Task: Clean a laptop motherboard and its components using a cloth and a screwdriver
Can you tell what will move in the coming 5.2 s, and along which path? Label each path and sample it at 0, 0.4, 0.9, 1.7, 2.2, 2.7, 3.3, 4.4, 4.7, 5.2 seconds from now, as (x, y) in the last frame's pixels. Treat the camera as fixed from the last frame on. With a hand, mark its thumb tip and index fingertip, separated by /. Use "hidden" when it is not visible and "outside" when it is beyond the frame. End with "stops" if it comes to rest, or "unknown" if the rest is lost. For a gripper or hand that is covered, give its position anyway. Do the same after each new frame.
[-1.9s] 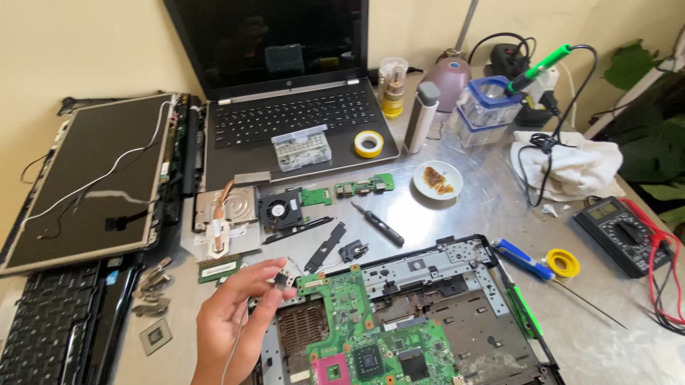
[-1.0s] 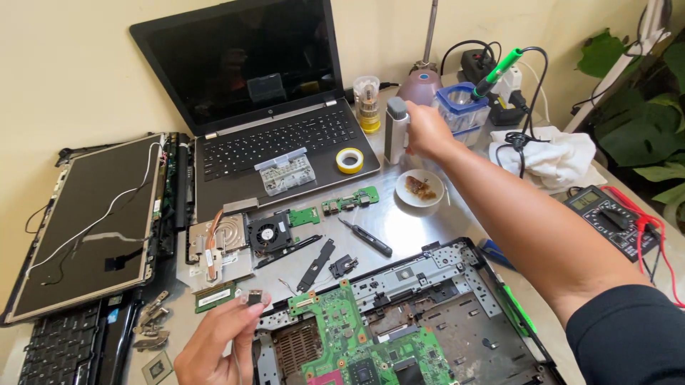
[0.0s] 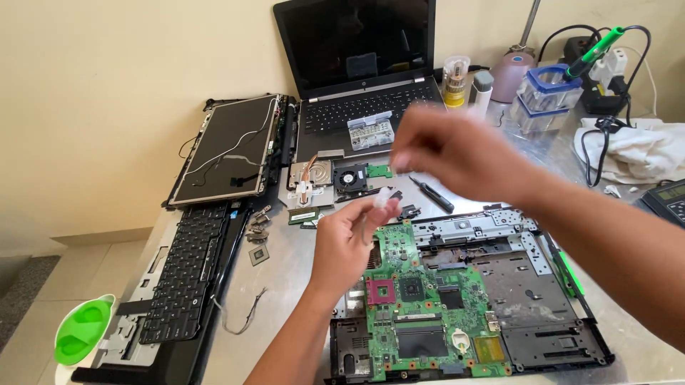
small USB port board with grey cable: (339, 185) (348, 183) (359, 195) (353, 206) (385, 194) (385, 208) (396, 216) (385, 206) (389, 207) (391, 207)
small clear spray bottle: (379, 204) (361, 206) (378, 221) (437, 205) (431, 193) (422, 215) (421, 229) (413, 214) (412, 222) (413, 222)
tiny clear spray bottle cap: (401, 164) (472, 171) hidden hidden hidden (446, 166) stops
left hand: (387, 207)/(396, 208) (368, 210)/(369, 193) (387, 226)/(382, 208) (354, 217)/(342, 209) (383, 201)/(381, 189) (382, 204)/(384, 204) (399, 226)/(391, 216) (381, 209)/(378, 208) (389, 212)/(381, 204) (390, 212)/(378, 200)
right hand: (388, 156)/(392, 153) (476, 181)/(473, 172) (389, 228)/(377, 205) (439, 185)/(408, 182) (432, 181)/(416, 170) (416, 222)/(415, 199) (409, 230)/(409, 217) (408, 219)/(401, 205) (408, 226)/(397, 211) (408, 225)/(400, 211)

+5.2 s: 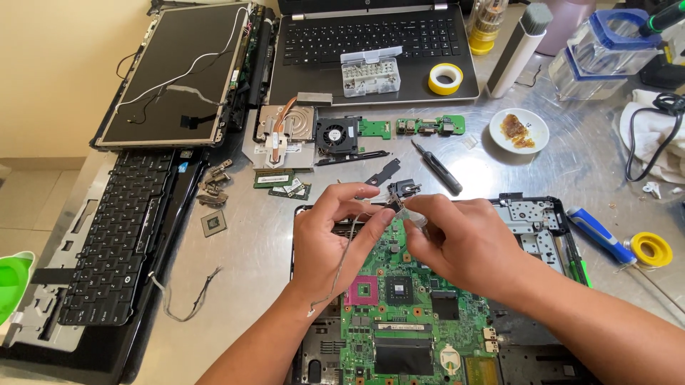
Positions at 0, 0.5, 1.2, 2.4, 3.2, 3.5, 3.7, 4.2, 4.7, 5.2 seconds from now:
small USB port board with grey cable: (394, 203) (357, 184) hidden hidden hidden hidden hidden hidden hidden hidden
small clear spray bottle: (418, 222) (398, 249) (344, 189) (245, 153) (243, 157) (242, 155) (243, 152) (277, 169) (303, 169) (306, 185)
clear tub of cotton swabs: outside outside outside (282, 118) (288, 176) (285, 176) (283, 177) (308, 212) (579, 42) (584, 90)
wooden cotton swab: hidden hidden hidden hidden hidden (335, 167) (326, 164) (304, 177) (287, 188) (273, 196)
left hand: (390, 210)/(376, 191) (356, 193)/(367, 170) (330, 183)/(368, 180) (231, 158)/(270, 172) (266, 163)/(288, 152) (253, 163)/(291, 154) (244, 168)/(309, 136) (274, 194)/(334, 162) (309, 173)/(323, 188) (301, 186)/(328, 226)
right hand: (411, 225)/(403, 205) (392, 260)/(390, 244) outside (325, 117)/(281, 55) (317, 178)/(304, 179) (366, 120)/(364, 139) (353, 140)/(364, 148) (314, 226)/(313, 141) (541, 61)/(603, 14) (562, 90)/(625, 53)

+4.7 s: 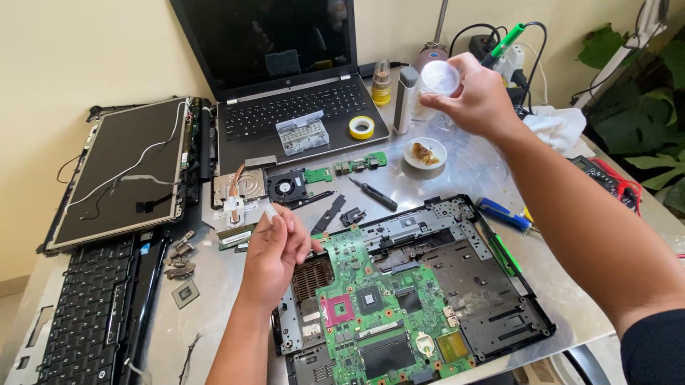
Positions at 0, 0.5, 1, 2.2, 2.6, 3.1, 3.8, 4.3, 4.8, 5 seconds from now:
small USB port board with grey cable: hidden hidden (280, 254) (279, 225) (280, 227) (290, 227) (294, 224) (296, 222) (306, 225) (307, 224)
small clear spray bottle: (271, 215) (276, 225) (270, 240) hidden hidden (262, 235) (268, 236) (268, 233) (274, 235) (275, 233)
clear tub of cotton swabs: (437, 91) (454, 119) stops
wooden cotton swab: (259, 230) (252, 240) hidden (311, 229) (302, 235) (303, 230) (310, 228) (315, 226) (326, 228) (336, 233)
left hand: (277, 216)/(290, 227) (273, 227)/(301, 254) (255, 244)/(285, 277) (267, 220)/(282, 219) (268, 223)/(277, 222) (281, 226)/(285, 224) (283, 221)/(293, 225) (286, 219)/(295, 220) (297, 220)/(304, 222) (295, 221)/(303, 223)
right hand: (420, 106)/(446, 72) (442, 121)/(470, 92) (332, 270)/(327, 273) (328, 232)/(301, 216) (310, 235)/(313, 231) (308, 234)/(322, 236) (321, 226)/(332, 230) (327, 222)/(335, 228) (335, 214)/(341, 230) (330, 232)/(336, 225)

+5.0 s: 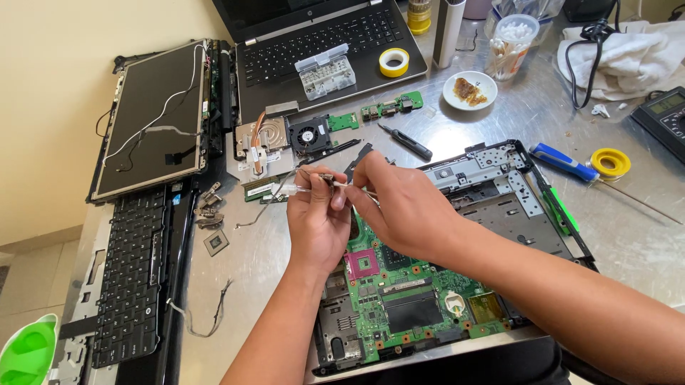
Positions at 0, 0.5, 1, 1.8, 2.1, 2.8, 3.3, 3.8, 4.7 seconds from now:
small USB port board with grey cable: (327, 179) (332, 181) (328, 179) (311, 192) (317, 197) (347, 190) (332, 176) (311, 167) (340, 200)
small clear spray bottle: (292, 189) (293, 192) (294, 190) (287, 191) (291, 200) (293, 205) (298, 182) (278, 178) (302, 204)
wooden cotton swab: (358, 190) (351, 183) (361, 189) (347, 200) (338, 204) (386, 188) (536, 133) (543, 142) (543, 142)
grey pen-shaped cleaning tool: (408, 142) (408, 142) (408, 142) (408, 142) (408, 142) (408, 142) (408, 142) (408, 142) (456, 200)
left hand: (314, 175)/(323, 178) (321, 177)/(331, 178) (319, 176)/(331, 174) (299, 185)/(317, 178) (306, 193)/(317, 191) (331, 187)/(330, 187) (322, 168)/(327, 163) (300, 165)/(306, 157) (328, 197)/(333, 194)
right hand: (352, 188)/(359, 181) (359, 170)/(369, 183) (368, 170)/(367, 206) (352, 200)/(354, 196) (342, 210)/(352, 202) (397, 186)/(393, 198) (540, 129)/(544, 125) (423, 142)/(429, 131) (493, 213)/(494, 196)

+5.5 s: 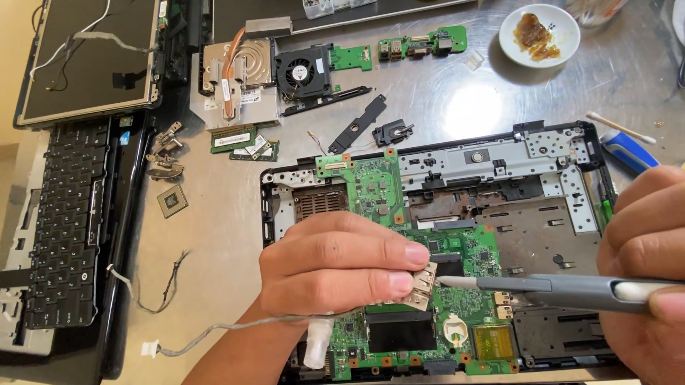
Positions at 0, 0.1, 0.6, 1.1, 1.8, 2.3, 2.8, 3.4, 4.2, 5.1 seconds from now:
small USB port board with grey cable: (421, 286) (422, 287) (426, 281) (411, 268) (407, 267) (403, 255) (383, 246) (387, 257) (403, 261) (426, 272)
small clear spray bottle: (319, 337) (322, 339) (337, 335) (347, 317) (344, 308) (338, 296) (320, 288) (316, 302) (342, 315) (383, 339)
grey pen-shaped cleaning tool: (567, 291) (568, 291) (555, 287) (520, 265) (515, 256) (491, 201) (489, 194) (530, 266) (541, 256) (525, 273)
left hand: (392, 294)/(406, 280) (393, 291)/(408, 282) (399, 285)/(416, 274) (396, 261)/(407, 253) (393, 248)/(407, 249) (386, 240)/(394, 241) (381, 233)/(375, 235) (372, 251)/(370, 252) (375, 276)/(399, 251) (380, 279)/(424, 249)
right hand: (642, 248)/(656, 306) (641, 263)/(641, 308) (651, 319)/(634, 305) (608, 279)/(588, 264) (607, 245)/(599, 235) (529, 181)/(523, 174) (529, 166)/(516, 170) (627, 276)/(617, 261) (638, 261)/(643, 249) (609, 284)/(584, 277)

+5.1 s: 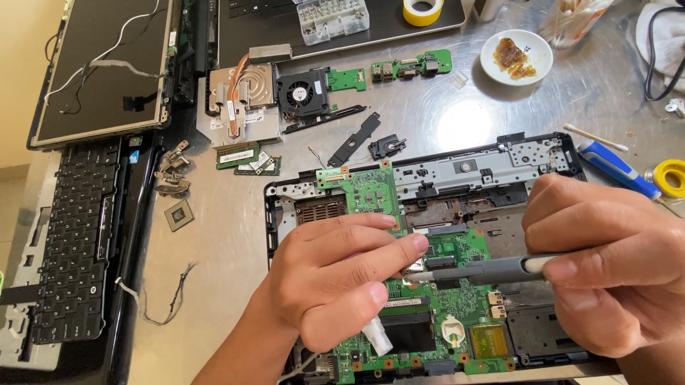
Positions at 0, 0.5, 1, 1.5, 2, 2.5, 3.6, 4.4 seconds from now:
small USB port board with grey cable: (412, 272) (406, 272) (406, 278) (397, 275) (408, 273) (401, 277) (338, 246) (431, 216)
small clear spray bottle: (375, 334) (365, 339) (363, 345) (347, 336) (340, 288) (329, 271) (298, 222) (362, 209)
grey pen-shaped cleaning tool: (501, 271) (510, 274) (504, 277) (544, 181) (517, 215) (532, 221) (466, 259) (460, 170)
left hand: (371, 280)/(410, 252) (358, 288)/(365, 286) (365, 291)/(354, 304) (392, 273)/(393, 270) (400, 267)/(400, 264) (391, 266)/(388, 266) (332, 241)/(340, 231) (383, 211)/(399, 175)
right hand: (571, 277)/(550, 272) (587, 277)/(572, 278) (582, 280)/(575, 275) (591, 163)/(583, 157) (590, 227)/(600, 207) (556, 253)/(560, 242) (512, 274)/(508, 263) (429, 241)/(440, 193)

